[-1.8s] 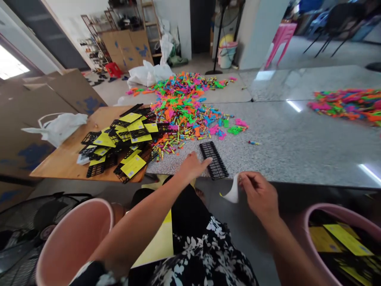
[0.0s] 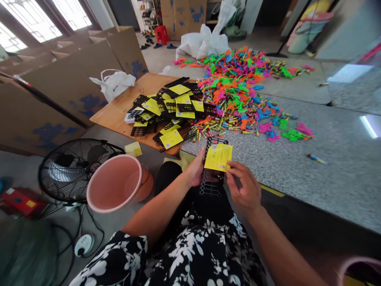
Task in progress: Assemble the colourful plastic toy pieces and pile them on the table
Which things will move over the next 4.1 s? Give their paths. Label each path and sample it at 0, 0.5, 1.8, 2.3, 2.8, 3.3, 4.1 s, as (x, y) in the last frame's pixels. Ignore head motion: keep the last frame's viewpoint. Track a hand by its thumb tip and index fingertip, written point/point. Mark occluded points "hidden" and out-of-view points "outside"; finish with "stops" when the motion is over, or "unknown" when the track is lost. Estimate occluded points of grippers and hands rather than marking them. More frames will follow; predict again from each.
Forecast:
yellow sticker label: (218, 156) (237, 154) (218, 160) (217, 161) (216, 161) (215, 161) (219, 166)
left hand: (203, 148)/(224, 161) (212, 152)/(222, 157) (202, 149)/(226, 163) (204, 149)/(225, 164) (210, 154)/(222, 164) (210, 155)/(222, 162) (218, 159)/(221, 163)
right hand: (228, 175)/(226, 172) (246, 174)/(246, 170) (228, 177)/(226, 174) (227, 178)/(224, 174) (224, 179)/(221, 175) (230, 173)/(230, 170) (222, 186)/(216, 187)

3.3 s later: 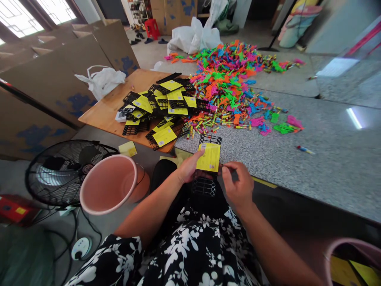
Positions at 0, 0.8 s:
left hand: (203, 151)/(216, 158) (212, 155)/(214, 158)
right hand: (223, 168)/(223, 165) (216, 181)/(210, 182)

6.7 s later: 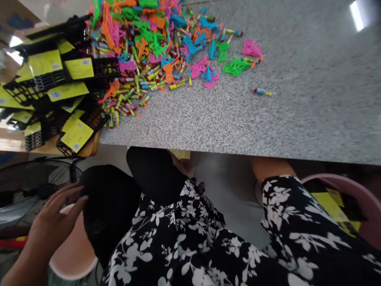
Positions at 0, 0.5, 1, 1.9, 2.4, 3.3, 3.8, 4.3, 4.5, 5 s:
stack of yellow sticker sheets: hidden hidden (221, 228) (83, 246) hidden hidden hidden hidden hidden hidden
stack of labelled black grids: hidden hidden hidden hidden hidden (79, 133) (72, 143) (170, 127) (166, 128) (150, 89)
left hand: (86, 197)/(84, 190) (90, 198)/(88, 184) (95, 268)/(126, 218) (75, 245)/(78, 240) unknown

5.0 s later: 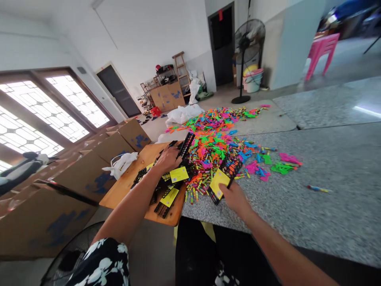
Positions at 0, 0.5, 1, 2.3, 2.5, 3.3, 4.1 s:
stack of labelled black grids: (224, 180) (225, 176) (254, 196) (243, 204) (234, 199) (263, 204) (258, 206)
left hand: (181, 158)/(183, 156) (216, 198)/(218, 184) (179, 175)/(181, 168) (182, 180)/(182, 165) (182, 174)/(182, 165) (266, 220)/(255, 217) (271, 257)/(264, 225)
right hand: (219, 184)/(215, 182) (215, 182)/(214, 181) (261, 209)/(265, 212) (239, 206)/(239, 206) (230, 199)/(230, 200) (261, 204)/(268, 209) (256, 214)/(266, 214)

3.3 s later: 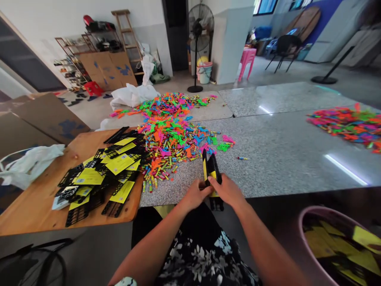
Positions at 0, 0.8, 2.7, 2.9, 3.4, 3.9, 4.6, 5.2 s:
stack of labelled black grids: (212, 178) (209, 180) (239, 173) stops
stack of labelled black grids: hidden hidden (124, 167) (124, 167) (132, 168) (151, 169) (186, 170) (209, 175)
bunch of labelled black grids: hidden hidden (107, 145) (107, 145) (114, 145) (58, 142) (130, 171) hidden
left hand: (214, 189)/(206, 189) (217, 215)/(213, 193) unknown
right hand: (210, 178)/(216, 181) (208, 187)/(214, 184) (179, 181)/(179, 180) (142, 174)/(142, 179) (136, 172)/(138, 171) unknown

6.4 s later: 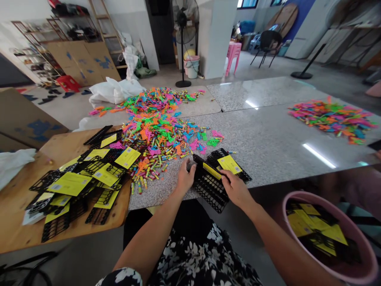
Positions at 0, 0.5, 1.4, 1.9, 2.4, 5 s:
stack of labelled black grids: (210, 182) (206, 176) (211, 175) (223, 163) (234, 150) hidden
left hand: (197, 167)/(190, 159) (192, 164)/(192, 156) (196, 161)/(198, 157) (135, 161)/(132, 154) (130, 163)/(120, 159) (104, 144)/(104, 141)
right hand: (222, 178)/(217, 173) (211, 199)/(208, 181) (220, 188)/(220, 176) unknown

